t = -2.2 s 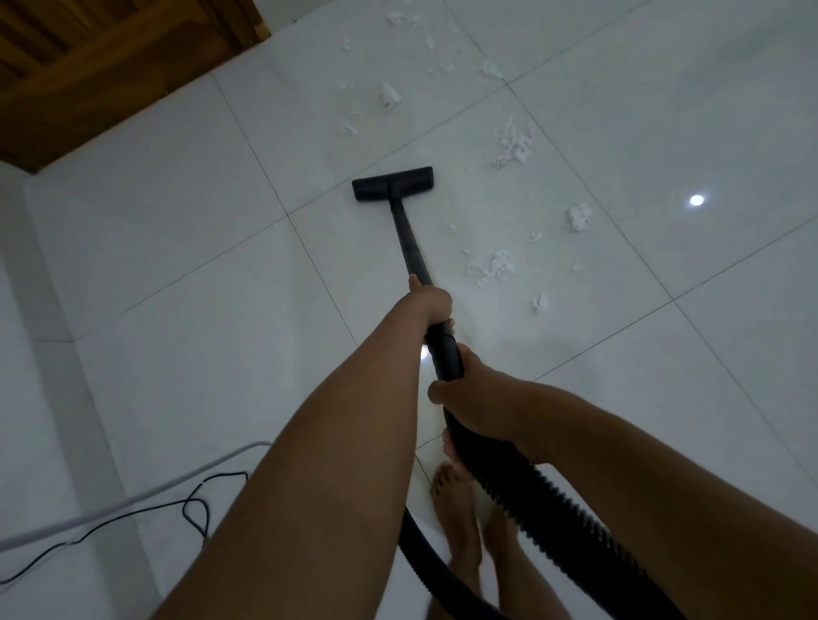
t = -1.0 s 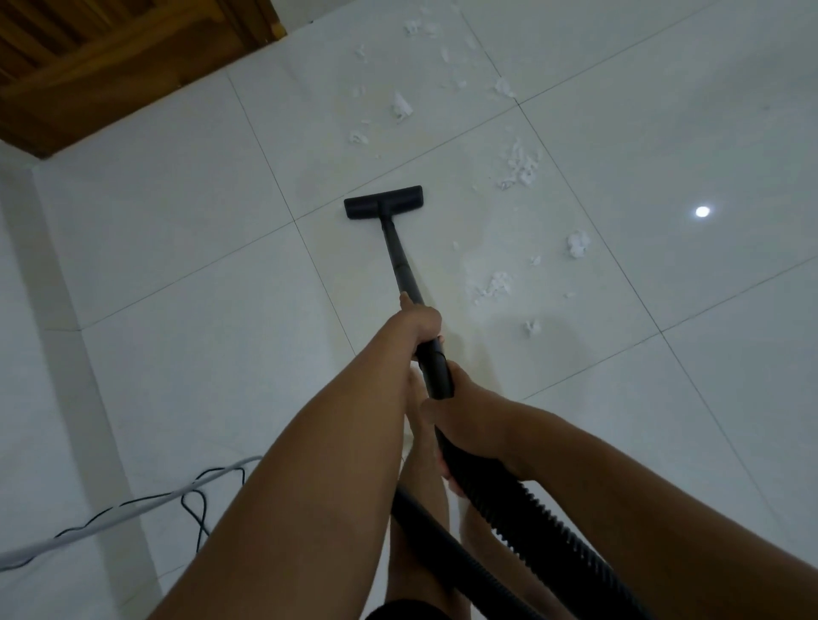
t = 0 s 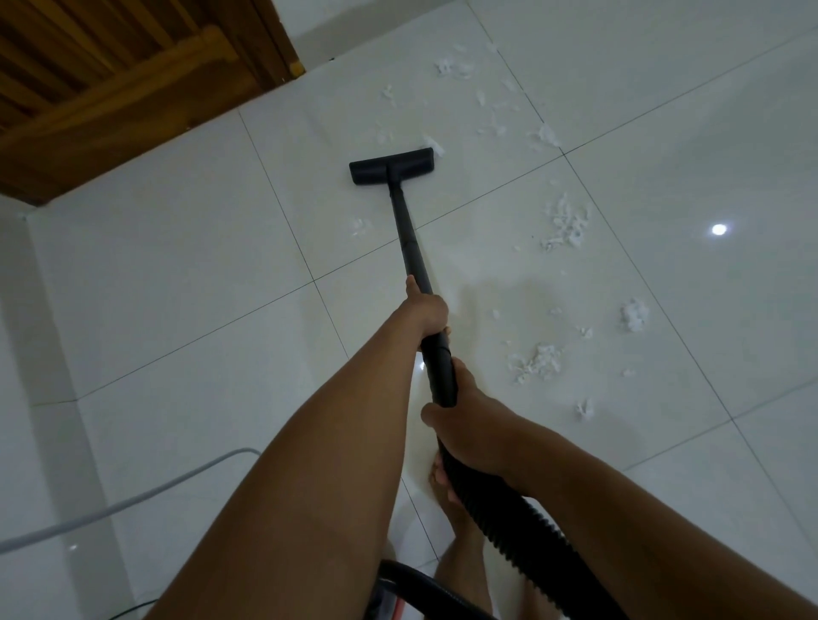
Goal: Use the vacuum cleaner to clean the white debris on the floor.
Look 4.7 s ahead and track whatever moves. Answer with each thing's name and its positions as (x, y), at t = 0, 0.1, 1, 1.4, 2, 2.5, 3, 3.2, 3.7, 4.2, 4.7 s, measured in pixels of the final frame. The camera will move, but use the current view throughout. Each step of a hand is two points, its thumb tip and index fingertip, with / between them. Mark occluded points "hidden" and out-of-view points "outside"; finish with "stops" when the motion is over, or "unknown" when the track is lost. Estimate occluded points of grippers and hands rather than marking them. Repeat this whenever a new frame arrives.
black vacuum wand with floor nozzle and hose: (415, 266) (414, 267) (463, 363) (443, 302) (419, 229) (419, 164) (403, 109) (390, 77) (372, 17) outside outside
left hand: (434, 308)/(406, 276) (432, 308)/(406, 277) (478, 403)/(448, 357) (458, 345)/(431, 307) (434, 274)/(411, 243) (433, 209)/(410, 187) (419, 163)/(396, 141) (407, 134)/(386, 115) (392, 83)/(375, 71) (388, 57)/(376, 51) (393, 54)/(378, 45)
right hand: (429, 412)/(434, 352) (428, 414)/(432, 352) (486, 551)/(492, 467) (457, 464)/(465, 394) (426, 356)/(437, 311) (427, 271)/(434, 236) (404, 200)/(416, 169) (386, 154)/(401, 136) (362, 74)/(380, 74) (350, 34)/(372, 41) (361, 43)/(385, 49)

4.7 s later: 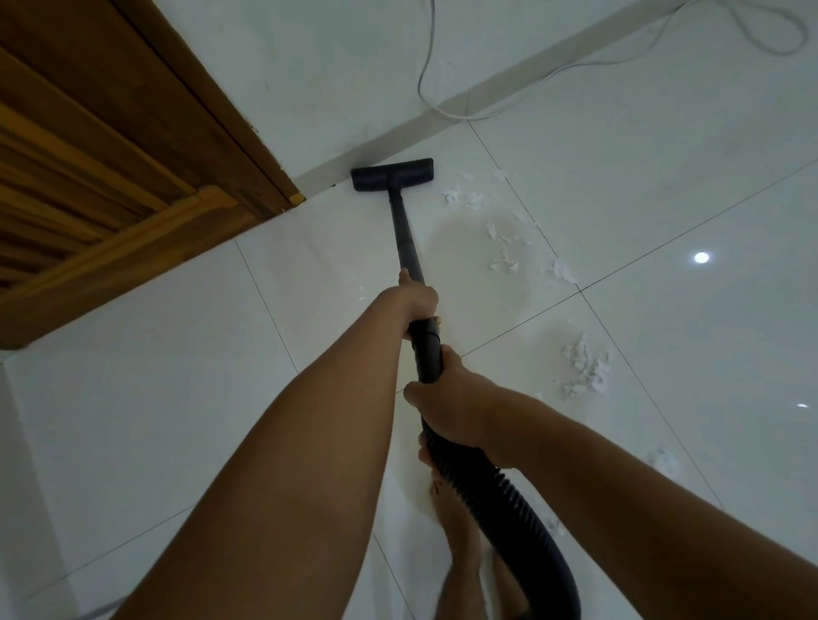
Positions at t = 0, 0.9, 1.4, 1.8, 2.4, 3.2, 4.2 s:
black vacuum wand with floor nozzle and hose: (410, 262) (444, 351) (483, 450) (490, 529) outside outside outside
left hand: (425, 301)/(403, 271) (457, 384)/(428, 345) (493, 465)/(457, 425) (499, 534)/(461, 488) outside/(478, 607) outside outside
right hand: (411, 390)/(428, 352) (467, 522)/(469, 454) outside/(524, 552) outside outside outside outside

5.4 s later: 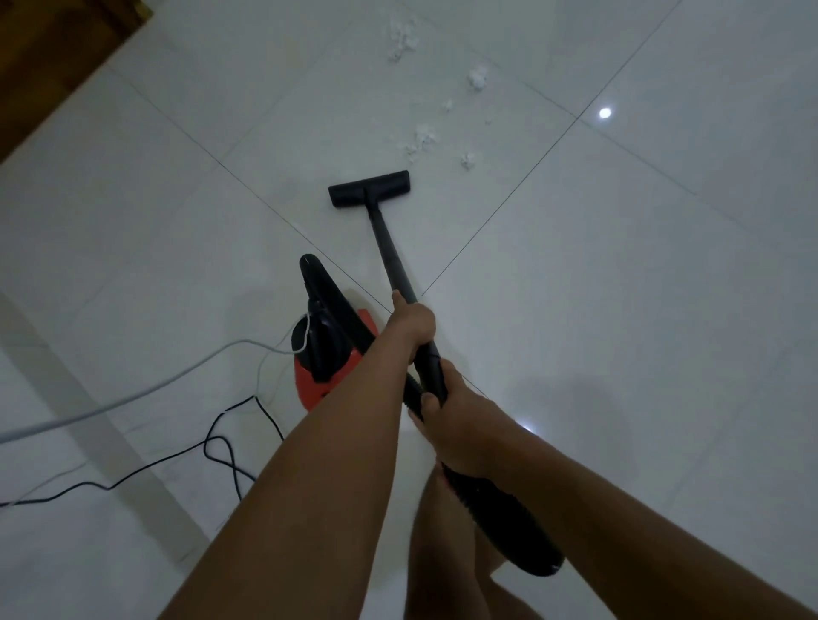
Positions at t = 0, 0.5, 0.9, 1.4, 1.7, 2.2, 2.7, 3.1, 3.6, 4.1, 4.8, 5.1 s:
black vacuum wand with floor nozzle and hose: (400, 281) (440, 316) (439, 271) (429, 200) (421, 164) (415, 135) (420, 158) (436, 220) (472, 301) (494, 309) (502, 191) (500, 144)
left hand: (416, 312)/(395, 292) (454, 350)/(431, 323) (457, 309)/(435, 289) (446, 248)/(418, 221) (437, 211)/(411, 189) (430, 183)/(406, 164) (434, 203)/(415, 186) (447, 271)/(422, 240) (486, 336)/(463, 307) (502, 345)/(477, 314) (503, 243)/(483, 215) (501, 199)/(480, 172)
right hand: (422, 388)/(431, 350) (468, 443)/(473, 397) (466, 390)/(471, 351) (455, 291)/(468, 262) (446, 241)/(457, 218) (434, 206)/(449, 187) (438, 237)/(451, 215) (461, 322)/(472, 292) (497, 428)/(506, 392) (506, 436)/(512, 407) (513, 288)/(528, 264) (510, 221)/(524, 206)

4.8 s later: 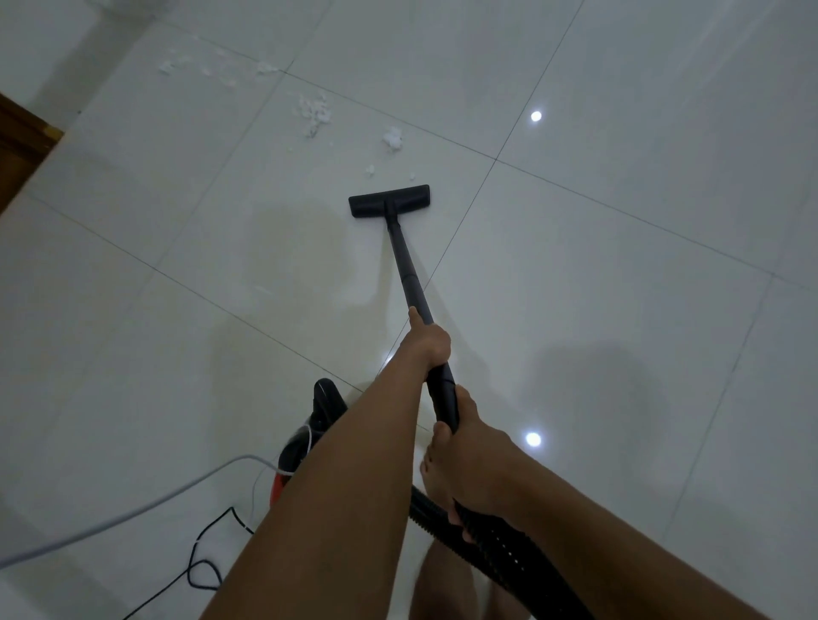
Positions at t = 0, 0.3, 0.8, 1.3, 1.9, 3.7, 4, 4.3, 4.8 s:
black vacuum wand with floor nozzle and hose: (415, 297) (404, 249) (409, 201) (426, 146) (430, 105) (440, 214) (419, 182) (406, 171) (362, 131)
left hand: (432, 337)/(410, 307) (421, 293)/(398, 265) (428, 247)/(404, 225) (444, 192)/(423, 181) (447, 149)/(426, 140) (466, 264)/(429, 245) (446, 229)/(409, 214) (434, 211)/(399, 204) (394, 177)/(364, 169)
right hand: (436, 417)/(451, 376) (418, 349)/(435, 318) (435, 280)/(447, 259) (457, 213)/(467, 199) (460, 162)/(468, 153) (498, 304)/(503, 293) (492, 250)/(491, 233) (474, 232)/(468, 213) (413, 177)/(410, 165)

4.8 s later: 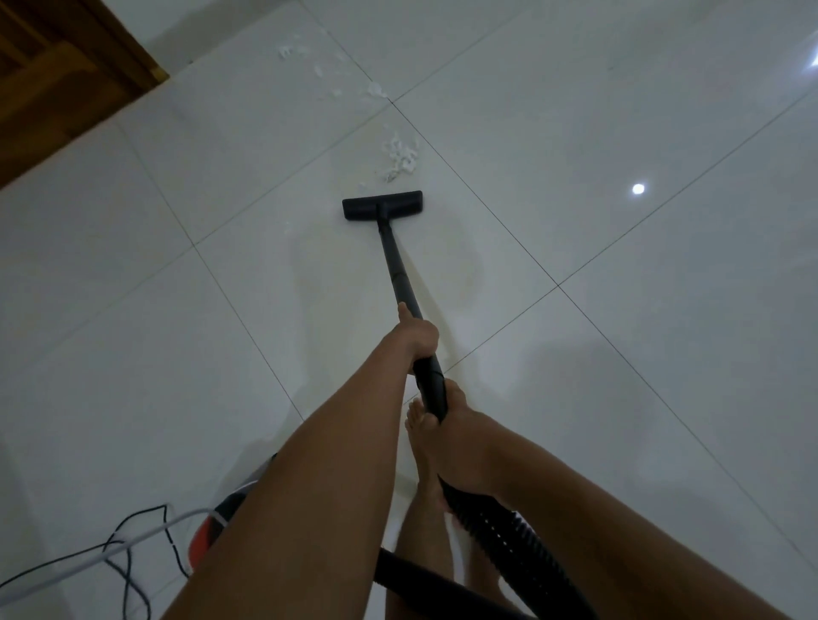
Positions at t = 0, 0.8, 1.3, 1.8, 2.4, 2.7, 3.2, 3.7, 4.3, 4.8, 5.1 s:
black vacuum wand with floor nozzle and hose: (404, 293) (382, 190) (385, 154) (400, 112) (378, 82) (363, 62) (346, 29) outside outside outside (339, 16)
left hand: (422, 337)/(399, 304) (405, 234)/(386, 217) (408, 198)/(389, 186) (421, 154)/(400, 148) (403, 127)/(383, 124) (387, 109)/(368, 106) (373, 75)/(354, 74) (359, 52)/(336, 45) (355, 23)/(334, 19) (361, 36)/(343, 38) (368, 65)/(349, 66)
right hand: (419, 410)/(431, 369) (390, 271)/(413, 250) (400, 230)/(420, 213) (427, 172)/(438, 160) (402, 126)/(415, 120) (385, 103)/(399, 100) (365, 63)/(381, 62) (344, 27)/(354, 33) outside/(364, 2) (354, 5)/(369, 10) (363, 42)/(380, 39)

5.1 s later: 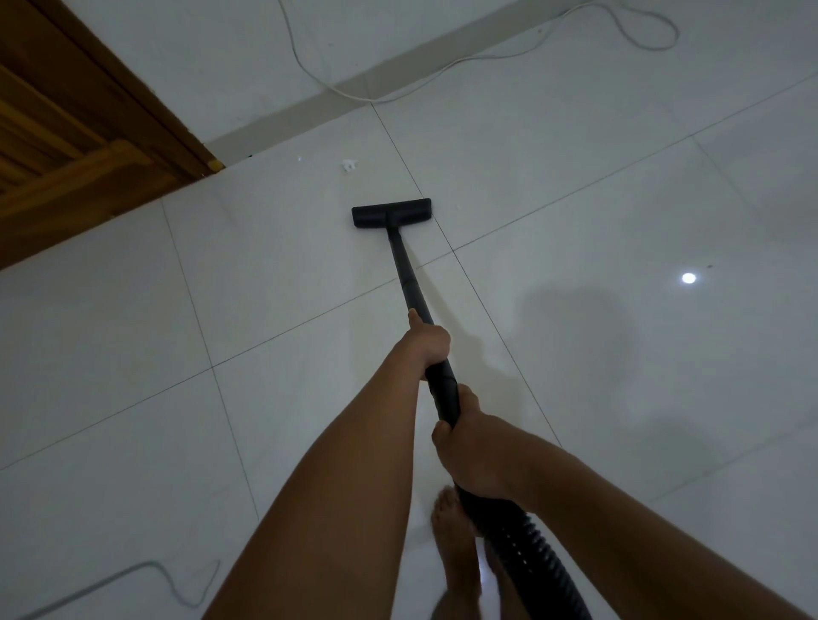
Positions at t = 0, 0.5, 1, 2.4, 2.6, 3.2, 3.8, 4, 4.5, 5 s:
black vacuum wand with floor nozzle and hose: (414, 298) (442, 384) (509, 436) (492, 272) (479, 269) (428, 366) (434, 396) (428, 383) (408, 328) (382, 257)
left hand: (436, 332)/(414, 308) (465, 414)/(438, 384) (526, 466)/(493, 428) (497, 317)/(473, 284) (484, 310)/(461, 279) (442, 392)/(418, 363) (450, 415)/(422, 389) (445, 402)/(417, 379) (425, 354)/(399, 333) (399, 287)/(377, 271)
right hand: (438, 423)/(460, 375) (482, 559)/(493, 485) outside/(570, 564) (510, 387)/(521, 356) (487, 379)/(497, 349) (452, 498)/(451, 455) (470, 536)/(471, 486) (462, 515)/(466, 468) (440, 439)/(444, 402) (406, 348)/(414, 322)

